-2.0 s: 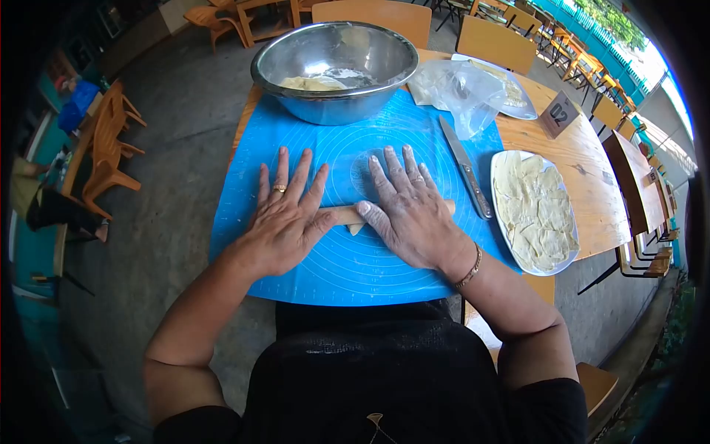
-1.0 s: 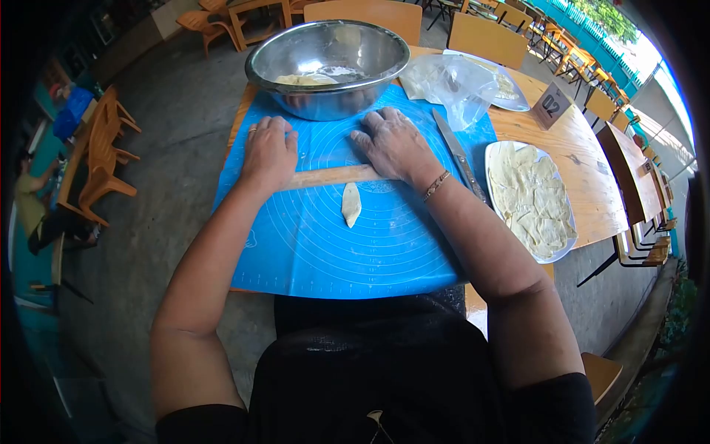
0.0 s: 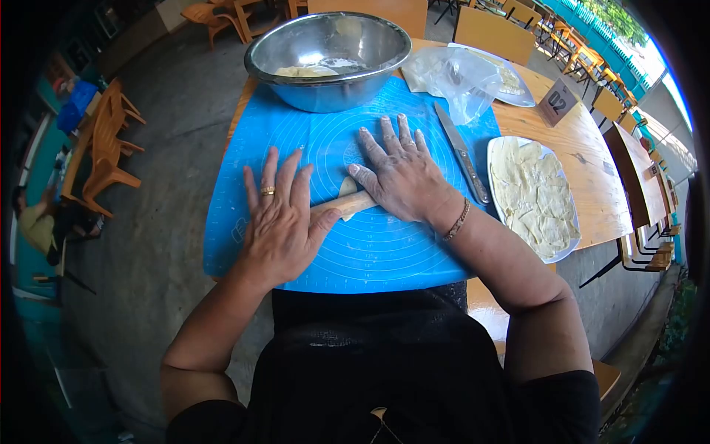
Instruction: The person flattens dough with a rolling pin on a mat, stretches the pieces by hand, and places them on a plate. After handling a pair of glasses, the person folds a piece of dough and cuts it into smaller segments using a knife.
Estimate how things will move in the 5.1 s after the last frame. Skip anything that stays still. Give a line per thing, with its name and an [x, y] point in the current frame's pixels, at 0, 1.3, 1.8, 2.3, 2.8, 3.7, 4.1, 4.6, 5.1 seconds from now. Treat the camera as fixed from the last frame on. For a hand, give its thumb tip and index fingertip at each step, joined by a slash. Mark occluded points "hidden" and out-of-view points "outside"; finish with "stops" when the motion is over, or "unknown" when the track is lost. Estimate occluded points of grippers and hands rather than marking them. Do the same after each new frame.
wooden rolling pin: [345, 205] [348, 262] [344, 231] [332, 220] [314, 215] [319, 186] [325, 191] [323, 218] [316, 255]
left hand: [339, 215]/[310, 173] [309, 280]/[317, 248] [322, 267]/[322, 237] [342, 264]/[297, 196] [310, 233]/[263, 177] [293, 201]/[292, 180] [321, 161]/[294, 132] [315, 218]/[291, 167] [295, 272]/[288, 233]
right hand: [353, 165]/[370, 126] [399, 264]/[388, 229] [361, 177]/[360, 143] [334, 168]/[336, 130] [301, 154]/[325, 124] [337, 137]/[358, 143] [329, 157]/[353, 120] [329, 197]/[354, 148] [350, 275]/[353, 218]

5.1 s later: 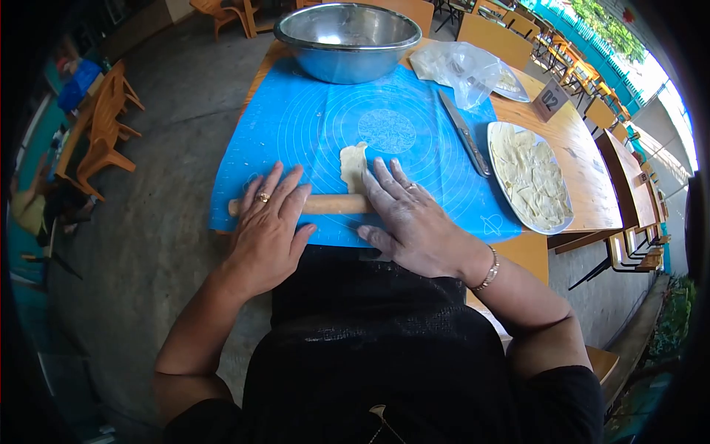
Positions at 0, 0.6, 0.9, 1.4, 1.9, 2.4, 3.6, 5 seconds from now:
wooden rolling pin: [333, 204] [355, 179] [364, 174] [390, 170] [415, 166] [362, 145] [343, 157] [342, 138]
left hand: [308, 223]/[305, 182] [327, 174]/[339, 155] [362, 145]/[352, 115] unknown
right hand: [366, 224]/[371, 170] [393, 215]/[401, 189] [380, 209]/[404, 161] [402, 201]/[429, 160] [437, 199]/[448, 182] [437, 159]/[422, 136] [363, 111]/[376, 86] [376, 119]/[391, 94]

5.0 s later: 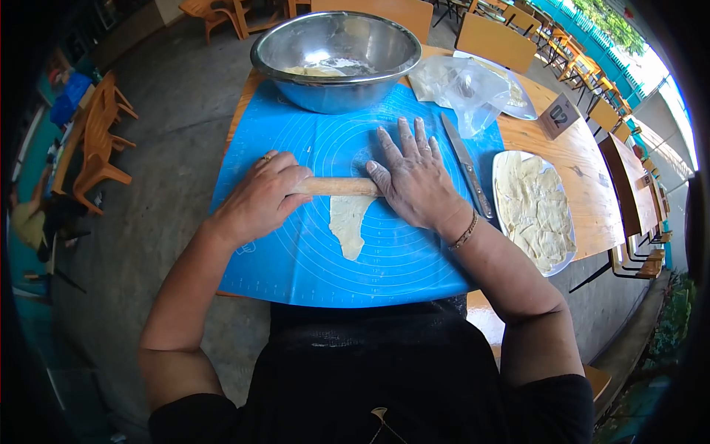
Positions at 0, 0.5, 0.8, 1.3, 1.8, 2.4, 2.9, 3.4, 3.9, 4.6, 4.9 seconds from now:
wooden rolling pin: [333, 186] [337, 201] [338, 218] [332, 240] [323, 262] [401, 154] [385, 165] [379, 169] [379, 165] [387, 158] [399, 172]
small flattened dough piece: [349, 219] [349, 219] [349, 219] [349, 219] [349, 219] [349, 219] [352, 223] [353, 218] [352, 225] [358, 217] [367, 202]
left hand: [306, 196]/[308, 175] [328, 179]/[307, 144] [322, 220]/[298, 166] [312, 265]/[282, 202] [287, 287]/[273, 246] [316, 188]/[311, 158] [346, 195]/[338, 180] [349, 185]/[342, 180] [352, 209]/[347, 202] [364, 200]/[367, 187] [362, 170]/[374, 153]
right hand: [370, 164]/[387, 128] [368, 195]/[392, 151] [363, 234]/[386, 178] [366, 286]/[383, 230] [392, 304]/[368, 277] [460, 228]/[447, 194] [434, 212]/[424, 179] [432, 209]/[421, 174] [433, 205]/[423, 172] [435, 205]/[431, 173] [436, 203]/[434, 180]

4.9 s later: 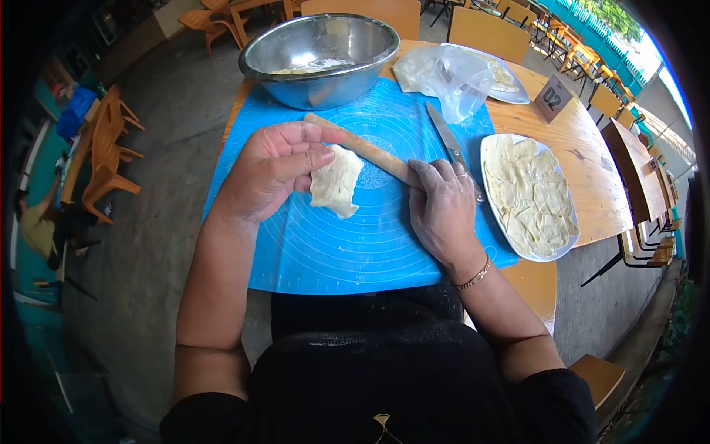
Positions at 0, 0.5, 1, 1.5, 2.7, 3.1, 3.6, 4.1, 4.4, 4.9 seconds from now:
wooden rolling pin: [384, 160] [392, 164] [392, 164] [392, 164] [392, 164] [392, 164] [392, 164] [392, 164] [392, 164] [367, 140]
small flattened dough piece: [336, 181] [354, 228] [312, 228] [328, 265] [334, 311] [406, 261] [469, 242] [355, 206] [329, 201] [317, 150]
left hand: [330, 151]/[344, 136] [348, 184]/[338, 153] [268, 187]/[258, 151] [272, 235]/[269, 183] [329, 319]/[332, 297] [371, 255]/[383, 246] [456, 248]/[456, 216] [349, 217]/[338, 183] [318, 202]/[306, 177] [309, 146]/[310, 115]
right hand: [419, 187]/[415, 164] [371, 227]/[353, 207] [347, 235]/[334, 235] [333, 227]/[328, 212] [358, 275]/[338, 258] [458, 209]/[424, 213] [493, 235]/[483, 200] [373, 189]/[355, 160] [363, 160]/[356, 139] [384, 151]/[387, 135]

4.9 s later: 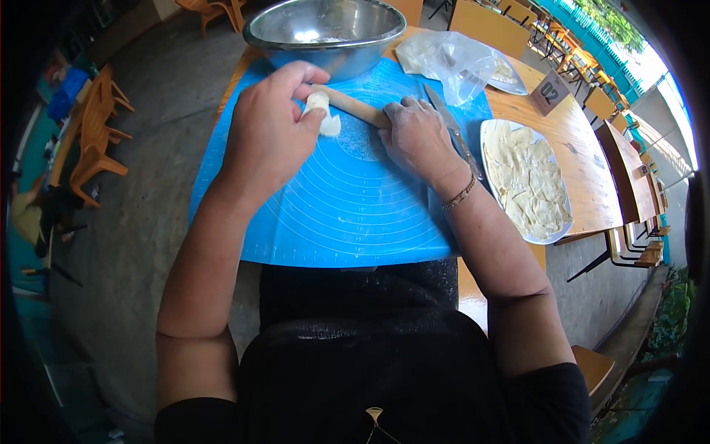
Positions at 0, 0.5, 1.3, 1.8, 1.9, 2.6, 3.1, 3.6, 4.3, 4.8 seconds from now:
wooden rolling pin: [369, 114] [370, 114] [370, 199] [369, 213] [362, 218] [359, 230] [366, 247] [386, 251] [445, 168] [471, 159]
small flattened dough piece: [324, 114] [354, 195] [352, 232] [352, 232] [352, 232] [352, 232] [349, 228] [384, 239] [382, 196] [373, 182]
left hand: [316, 110]/[319, 80] [370, 235]/[377, 204] [300, 168]/[307, 143] [359, 181]/[339, 141] [348, 196]/[328, 149] [340, 169]/[323, 174] [359, 212]/[349, 197] [377, 180]/[377, 160] [365, 133]/[363, 113] [349, 150]/[339, 131]
right hand: [386, 126]/[390, 111] [388, 128]/[394, 120] [395, 219]/[395, 200] [373, 246]/[383, 192] [372, 259]/[377, 202] [395, 257]/[390, 220] [397, 260]/[391, 239] [437, 256]/[434, 234] [459, 242]/[477, 212] [480, 226]/[492, 196]

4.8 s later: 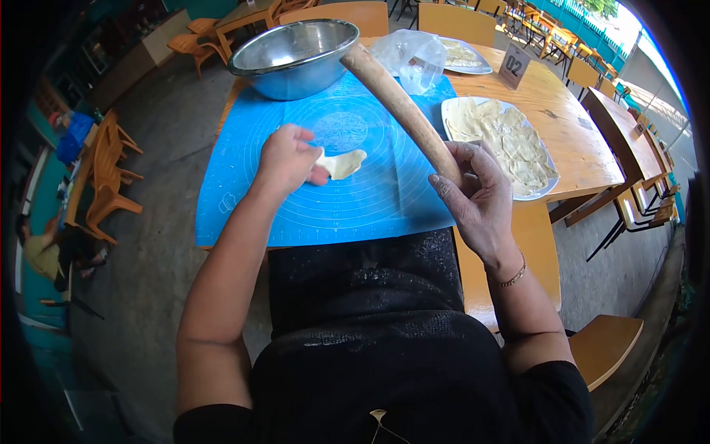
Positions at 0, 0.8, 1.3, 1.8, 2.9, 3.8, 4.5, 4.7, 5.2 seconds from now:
wooden rolling pin: [413, 122] [371, 119] [326, 163] [324, 158] [337, 172] [337, 171] [331, 165] stops
small flattened dough piece: [339, 164] [328, 166] [306, 172] [306, 172] [306, 172] [317, 155] [307, 149] [311, 147] [313, 148]
left hand: [319, 144]/[311, 131] [332, 169]/[332, 150] [284, 164]/[274, 128] [295, 146]/[274, 128] [321, 166]/[318, 141] [324, 156]/[319, 156] [304, 144]/[300, 125] [319, 177]/[322, 149] [318, 172]/[321, 161]
right hand: [435, 178]/[440, 149] [399, 163]/[403, 137] [356, 166]/[337, 151] [321, 139]/[337, 112] [346, 190]/[353, 128] [349, 181]/[352, 126] [342, 162]/[346, 119] [343, 171]/[345, 119] [342, 173]/[343, 120]

